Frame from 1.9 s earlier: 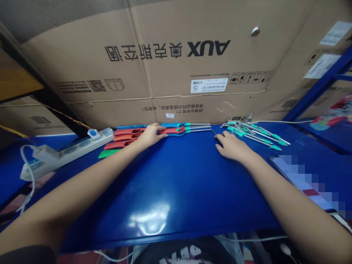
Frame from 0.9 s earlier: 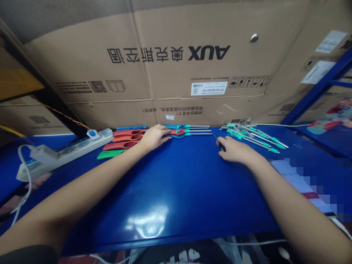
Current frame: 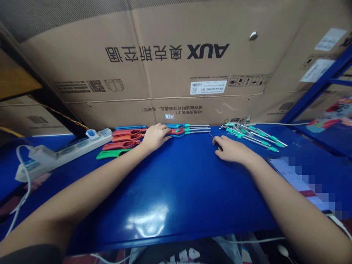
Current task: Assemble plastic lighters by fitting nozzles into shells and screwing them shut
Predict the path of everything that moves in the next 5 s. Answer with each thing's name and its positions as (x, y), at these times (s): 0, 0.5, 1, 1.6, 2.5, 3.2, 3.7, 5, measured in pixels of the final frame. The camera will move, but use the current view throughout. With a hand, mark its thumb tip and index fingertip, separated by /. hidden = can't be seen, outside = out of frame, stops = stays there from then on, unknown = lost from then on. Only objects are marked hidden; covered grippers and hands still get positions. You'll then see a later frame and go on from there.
red lighter shell half: (129, 133) (129, 133) (129, 133) (129, 133) (129, 133) (129, 133) (130, 133) (175, 169)
red lighter shell half: (129, 134) (129, 134) (129, 134) (129, 134) (129, 134) (129, 134) (130, 134) (174, 172)
left hand: (171, 137)/(170, 133) (158, 132)/(155, 129) (151, 137)/(149, 134) (171, 141)/(172, 132) (172, 138)/(173, 128) (167, 134)/(165, 127) (139, 134)/(135, 137) (170, 177)/(175, 160)
right hand: (217, 151)/(214, 146) (223, 151)/(221, 147) (219, 146)/(218, 142) (196, 142)/(199, 131) (196, 140)/(197, 130) (196, 140)/(193, 131) (194, 145)/(191, 143) (192, 180)/(193, 177)

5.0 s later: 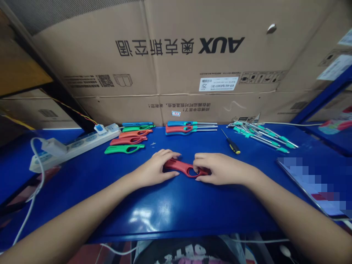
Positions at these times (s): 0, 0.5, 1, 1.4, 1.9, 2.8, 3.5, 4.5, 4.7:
red lighter shell half: (184, 169) (185, 168) (192, 169) (191, 177) (188, 173) (191, 173) (189, 173) (176, 173) hidden
metal nozzle with teal tip and wires: hidden hidden hidden hidden hidden hidden (254, 136) (214, 133) (203, 149)
left hand: (177, 173)/(183, 157) (179, 172)/(182, 158) (178, 169)/(180, 152) (177, 164)/(180, 158) (174, 169)/(180, 168) (181, 180)/(183, 167) (177, 178)/(182, 172) (166, 177)/(172, 173) unknown
right hand: (199, 178)/(200, 174) (199, 174)/(202, 171) (205, 164)/(216, 169) (200, 175)/(210, 170) (201, 170)/(202, 170) (214, 141)/(214, 141) (251, 141)/(250, 139) (213, 137)/(208, 135) (200, 152)/(194, 145)

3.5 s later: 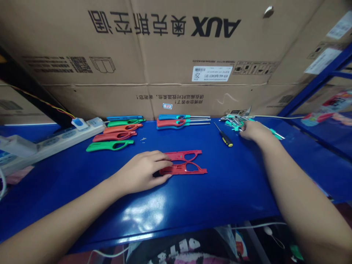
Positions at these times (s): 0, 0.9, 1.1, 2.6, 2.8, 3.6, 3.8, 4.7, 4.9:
red lighter shell half: (181, 169) (172, 170) hidden (173, 170) stops
metal nozzle with teal tip and wires: (245, 129) (207, 126) (196, 143) (197, 167) (197, 167) (197, 167) (197, 166) (196, 165) (196, 162)
left hand: (169, 174)/(175, 168) (157, 174)/(164, 169) unknown
right hand: (242, 134)/(241, 132) (207, 130)/(201, 129) (193, 146)/(187, 140) (193, 169)/(193, 170) (194, 168)/(192, 171) (194, 169)/(193, 171) (194, 168)/(193, 171) (194, 170)/(192, 169) (195, 166)/(194, 165)

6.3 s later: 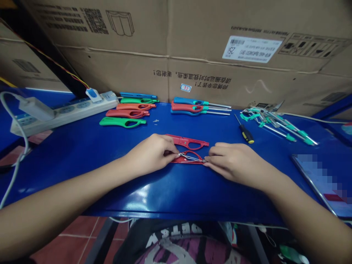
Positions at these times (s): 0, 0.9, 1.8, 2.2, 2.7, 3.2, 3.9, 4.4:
red lighter shell half: (183, 159) (185, 163) (186, 164) (188, 165) (189, 164) (188, 165) (188, 162) (188, 161)
metal nozzle with teal tip and wires: (211, 162) (214, 162) (215, 162) (216, 163) (217, 163) (218, 163) (217, 161) (217, 160)
left hand: (177, 155)/(181, 158) (184, 159)/(188, 160) (186, 168)/(193, 160) (187, 168)/(192, 164) (188, 169)/(190, 165) (185, 168)/(190, 165) (184, 166)/(195, 157) (183, 166)/(191, 164)
right hand: (207, 163)/(210, 166) (199, 162)/(197, 162) (201, 161)/(201, 162) (202, 161)/(201, 163) (201, 160)/(202, 162) (199, 158)/(201, 161) (204, 168)/(202, 167) (206, 162)/(202, 162)

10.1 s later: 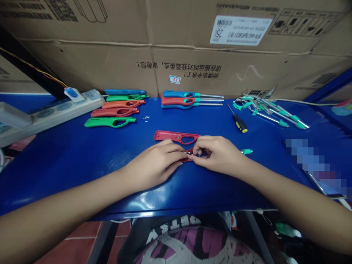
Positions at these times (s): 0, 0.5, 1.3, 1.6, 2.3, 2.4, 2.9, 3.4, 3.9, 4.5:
right hand: (193, 157)/(197, 158) (194, 158)/(197, 158) (195, 157)/(197, 159) (196, 157)/(197, 159) (202, 159)/(196, 159) (203, 159)/(197, 160) (200, 159)/(196, 160) (214, 131)/(209, 128) (214, 144)/(210, 143) (209, 152)/(207, 151)

